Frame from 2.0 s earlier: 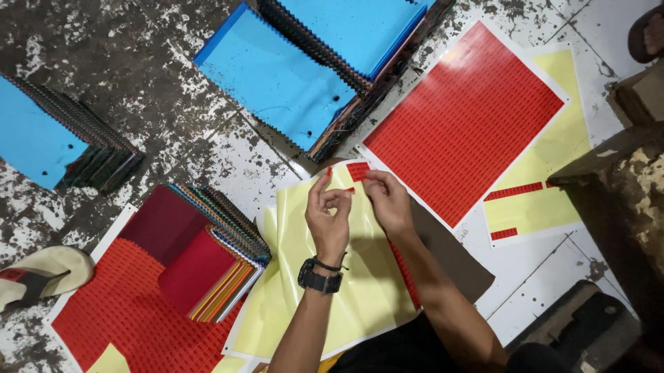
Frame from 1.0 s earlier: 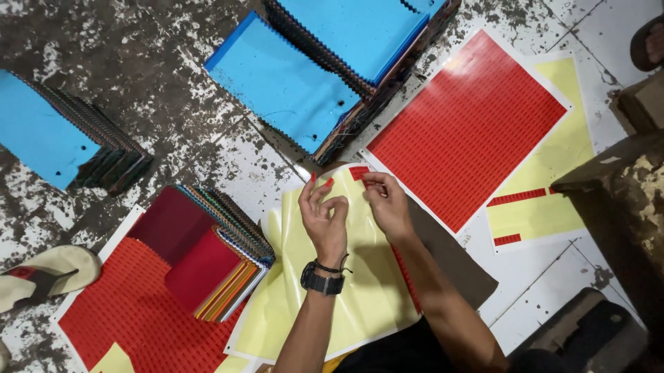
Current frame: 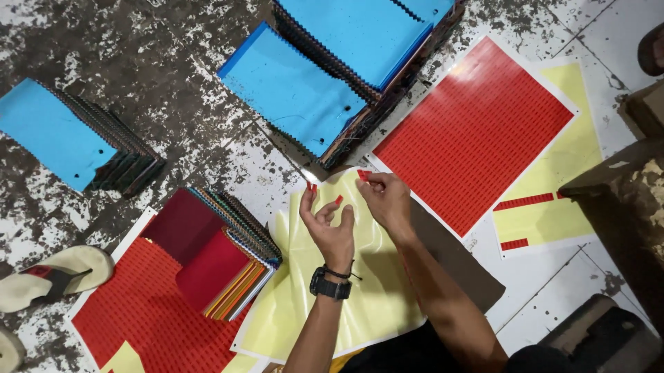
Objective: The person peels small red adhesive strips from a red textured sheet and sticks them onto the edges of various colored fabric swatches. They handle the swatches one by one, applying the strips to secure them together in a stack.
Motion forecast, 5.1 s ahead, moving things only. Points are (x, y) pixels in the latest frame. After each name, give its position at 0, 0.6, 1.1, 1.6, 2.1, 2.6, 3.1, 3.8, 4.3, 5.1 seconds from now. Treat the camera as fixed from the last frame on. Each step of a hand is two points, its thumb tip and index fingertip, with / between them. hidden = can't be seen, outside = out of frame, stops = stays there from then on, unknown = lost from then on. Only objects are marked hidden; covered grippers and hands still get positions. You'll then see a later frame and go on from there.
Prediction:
small red adhesive strip: hidden hidden hidden hidden hidden hidden hidden (237, 215) (147, 277) (177, 220)
left hand: (349, 209)/(308, 190) (350, 210)/(319, 190) (353, 207)/(313, 187) (341, 210)/(307, 193) (340, 210)/(318, 191) (312, 205)/(293, 195) (316, 207)/(296, 194) (188, 241)/(201, 222) (94, 313)/(126, 293) (167, 255)/(166, 246)
right hand: (357, 186)/(367, 178) (358, 182)/(371, 176) (365, 206)/(357, 201) (361, 180)/(367, 174) (364, 179)/(369, 176) (373, 176)/(381, 170) (364, 173)/(366, 168) (258, 220)/(257, 208) (136, 292)/(131, 293) (173, 225)/(172, 227)

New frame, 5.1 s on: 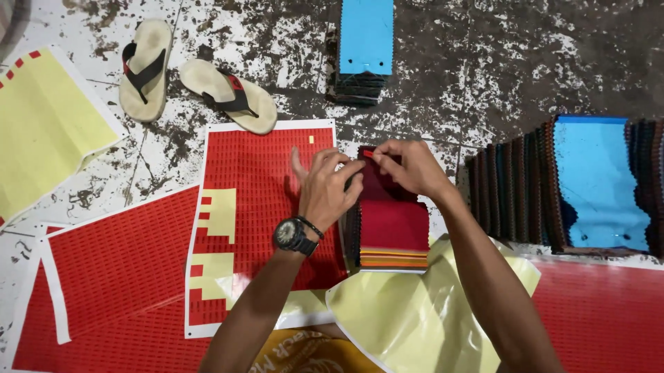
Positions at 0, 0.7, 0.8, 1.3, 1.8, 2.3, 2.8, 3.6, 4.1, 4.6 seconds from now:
small red adhesive strip: hidden hidden hidden (351, 150) (370, 152) (367, 153) (368, 151) hidden hidden hidden
left hand: (358, 174)/(361, 167) (352, 173)/(366, 157) (348, 169)/(363, 151) (336, 156)/(340, 130) (343, 165)/(354, 148) (343, 161)/(363, 154) (337, 168)/(354, 148) (343, 165)/(362, 136) (340, 170)/(360, 158) (346, 162)/(364, 155)
right hand: (379, 159)/(374, 158) (380, 156)/(378, 143) (376, 154)/(379, 150) (375, 185)/(377, 177) (378, 158)/(373, 158) (376, 168)/(374, 162) (382, 148)/(391, 156) (377, 166)/(374, 168) (379, 162)/(378, 165) (386, 154)/(384, 137)

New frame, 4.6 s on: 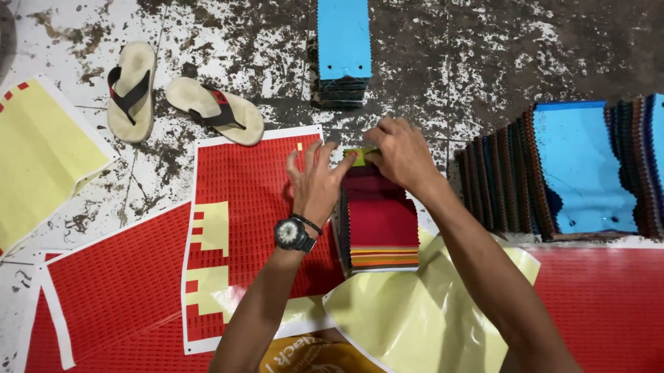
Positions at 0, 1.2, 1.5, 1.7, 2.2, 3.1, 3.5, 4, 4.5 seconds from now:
small red adhesive strip: hidden hidden hidden hidden hidden (351, 170) (355, 156) (356, 156) hidden
left hand: (334, 167)/(350, 159) (324, 165)/(342, 155) (333, 167)/(351, 162) (338, 169)/(352, 160) (325, 157)/(332, 139) (328, 133)/(328, 127) (331, 167)/(343, 160) (336, 172)/(353, 161) (327, 157)/(335, 138)
right hand: (373, 156)/(369, 139) (365, 167)/(361, 167) (364, 164)/(360, 163) (366, 166)/(372, 158) (374, 154)/(375, 156) (360, 176)/(357, 175) (365, 163)/(363, 162) (369, 161)/(370, 145) (374, 173)/(376, 176)

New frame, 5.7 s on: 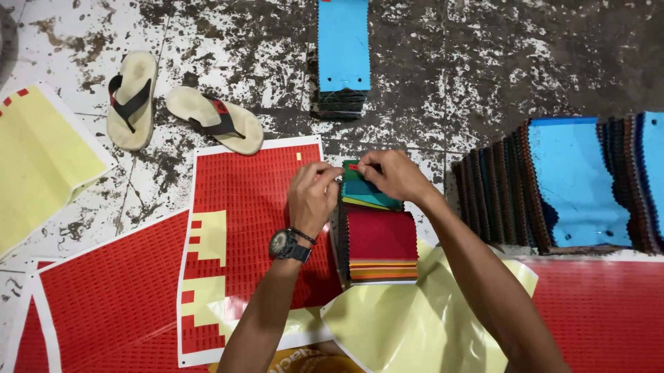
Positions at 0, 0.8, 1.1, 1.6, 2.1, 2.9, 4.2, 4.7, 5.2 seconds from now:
multicolored fabric swatch book: (380, 221) (379, 220) (379, 220) (378, 220) (378, 220) (377, 221) (357, 229) stops
partly peeled red sticker sheet: (256, 249) (256, 249) (256, 249) (256, 249) (256, 249) (256, 249) (256, 249) (253, 231) (194, 258)
left hand: (329, 180)/(342, 172) (328, 177)/(344, 162) (336, 178)/(352, 170) (338, 177)/(346, 172) (338, 181)/(353, 171) (359, 202)/(356, 169) (197, 316)/(203, 311) (194, 333)/(154, 319) (87, 350)/(51, 344)
right hand: (361, 172)/(360, 174) (372, 163)/(371, 168) (373, 180)/(374, 178) (373, 201)/(348, 157) (380, 192)/(374, 183) (388, 204)/(365, 206) (421, 279)/(432, 277) (256, 344)/(245, 312) (257, 353)/(246, 303)

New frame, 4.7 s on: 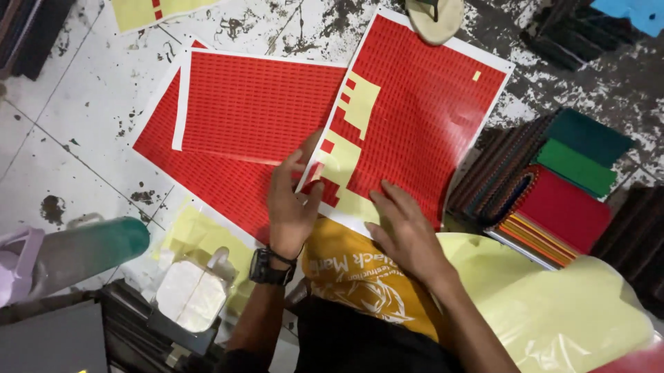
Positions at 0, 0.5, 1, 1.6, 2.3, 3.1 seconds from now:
partly peeled red sticker sheet: (403, 126) (336, 119) (340, 114) (340, 118) stops
left hand: (317, 184)/(297, 151) (230, 142)/(214, 119) (372, 219)/(375, 191) (376, 219)/(379, 208) (376, 220)/(374, 218) (372, 224)/(361, 204)
right hand: (365, 226)/(370, 195) (358, 233)/(372, 187) (368, 229)/(388, 199) (377, 225)/(387, 217) (373, 229)/(388, 209) (367, 226)/(386, 203)

